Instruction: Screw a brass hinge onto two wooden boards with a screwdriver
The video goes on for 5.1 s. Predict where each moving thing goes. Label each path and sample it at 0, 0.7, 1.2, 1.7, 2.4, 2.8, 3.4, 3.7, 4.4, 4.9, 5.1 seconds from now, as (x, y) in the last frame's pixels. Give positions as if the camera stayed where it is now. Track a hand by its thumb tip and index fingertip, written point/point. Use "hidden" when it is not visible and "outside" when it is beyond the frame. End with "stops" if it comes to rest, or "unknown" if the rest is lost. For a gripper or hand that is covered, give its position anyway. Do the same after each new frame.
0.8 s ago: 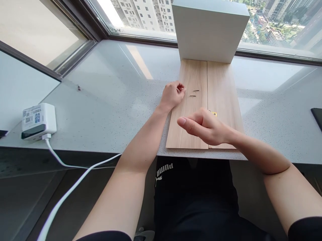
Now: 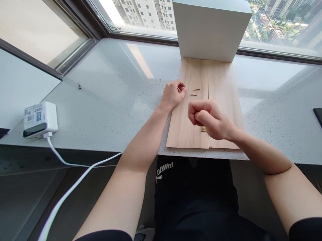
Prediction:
yellow and black screwdriver: hidden (206, 105) (207, 109) (208, 112) (205, 119) (205, 115) (205, 109) (206, 107) (202, 113) (203, 116) (203, 117)
right hand: (193, 117)/(200, 123) (193, 97)/(206, 104) (200, 104)/(201, 110) (209, 108)/(206, 112) (205, 81)/(211, 109) (173, 108)/(191, 118) (186, 117)/(208, 121) (192, 84)/(201, 95) (181, 96)/(193, 105) (180, 125)/(207, 129) (182, 110)/(198, 115)

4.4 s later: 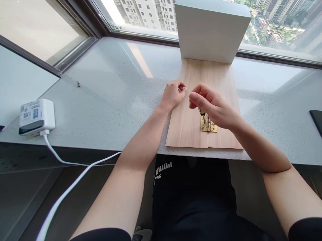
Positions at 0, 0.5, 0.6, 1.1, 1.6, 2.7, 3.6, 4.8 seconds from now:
yellow and black screwdriver: (202, 112) (203, 115) (203, 116) (203, 108) (203, 102) (194, 101) hidden (200, 112)
right hand: (182, 94)/(193, 105) (180, 123)/(206, 128) (183, 108)/(198, 114) (176, 115)/(205, 123) (187, 95)/(196, 101) (180, 100)/(190, 108) (184, 120)/(204, 123) (188, 100)/(195, 106)

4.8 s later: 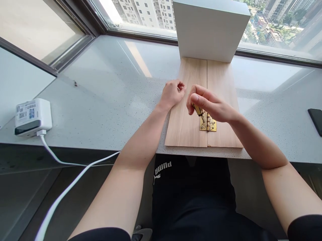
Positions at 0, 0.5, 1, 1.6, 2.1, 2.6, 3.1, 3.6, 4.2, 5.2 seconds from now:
yellow and black screwdriver: (199, 111) (201, 106) (202, 102) (207, 105) (202, 110) (206, 110) (206, 105) (206, 109) stops
right hand: (187, 99)/(194, 105) (178, 119)/(204, 123) (189, 96)/(196, 100) (200, 100)/(205, 104) (199, 108)/(199, 111) (206, 108)/(202, 111) (205, 102)/(199, 103) (201, 101)/(204, 111) (203, 105)/(203, 104) (207, 108)/(200, 105)

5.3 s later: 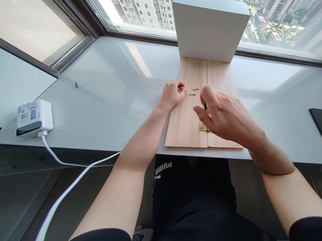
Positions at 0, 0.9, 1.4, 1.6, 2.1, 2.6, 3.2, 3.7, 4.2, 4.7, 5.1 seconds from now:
yellow and black screwdriver: (205, 108) (207, 107) (209, 108) (207, 112) (210, 107) (213, 108) (210, 110) (212, 112) (214, 111) (230, 94) (231, 71)
left hand: (183, 90)/(185, 90) (184, 89)/(185, 90) (184, 89)/(184, 90) (184, 90)/(184, 90) (184, 89)/(185, 90) (184, 89)/(185, 89) (186, 89)/(187, 89) (203, 128)/(199, 124) (203, 125)/(198, 125) unknown
right hand: (201, 107)/(199, 103) (206, 104)/(199, 100) (197, 105)/(204, 106) (207, 110)/(200, 110) (198, 105)/(207, 107) (205, 105)/(208, 103) (201, 112)/(208, 111) (211, 115)/(212, 113) (205, 114)/(213, 113) (220, 93)/(227, 94) (227, 69)/(233, 67)

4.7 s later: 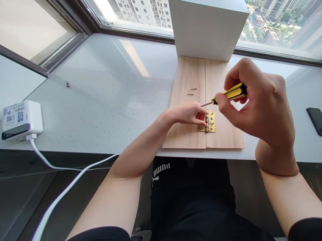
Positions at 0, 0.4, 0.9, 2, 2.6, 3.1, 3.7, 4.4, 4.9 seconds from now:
yellow and black screwdriver: (229, 95) (230, 70) (229, 69) (225, 74) (223, 78) (221, 79) (221, 81) (212, 108) (210, 111)
right hand: (219, 94)/(227, 94) (226, 68)/(232, 67) (222, 67)/(228, 66) (220, 73)/(224, 71) (220, 79)/(225, 75) (219, 81)/(225, 77) (216, 84)/(220, 81) (206, 111)/(216, 110) (205, 114)/(213, 116)

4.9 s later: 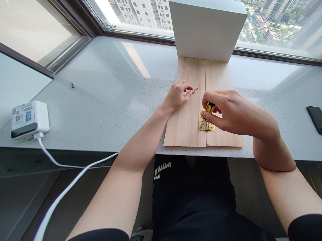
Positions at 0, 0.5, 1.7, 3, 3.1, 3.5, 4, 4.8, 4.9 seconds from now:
right hand: (204, 112)/(212, 114) (204, 111)/(213, 111) (207, 107)/(214, 105) (207, 110)/(212, 111) (208, 113)/(210, 114) (216, 108)/(213, 117) (201, 115)/(210, 119) (184, 123)/(211, 127) (185, 122)/(211, 126)

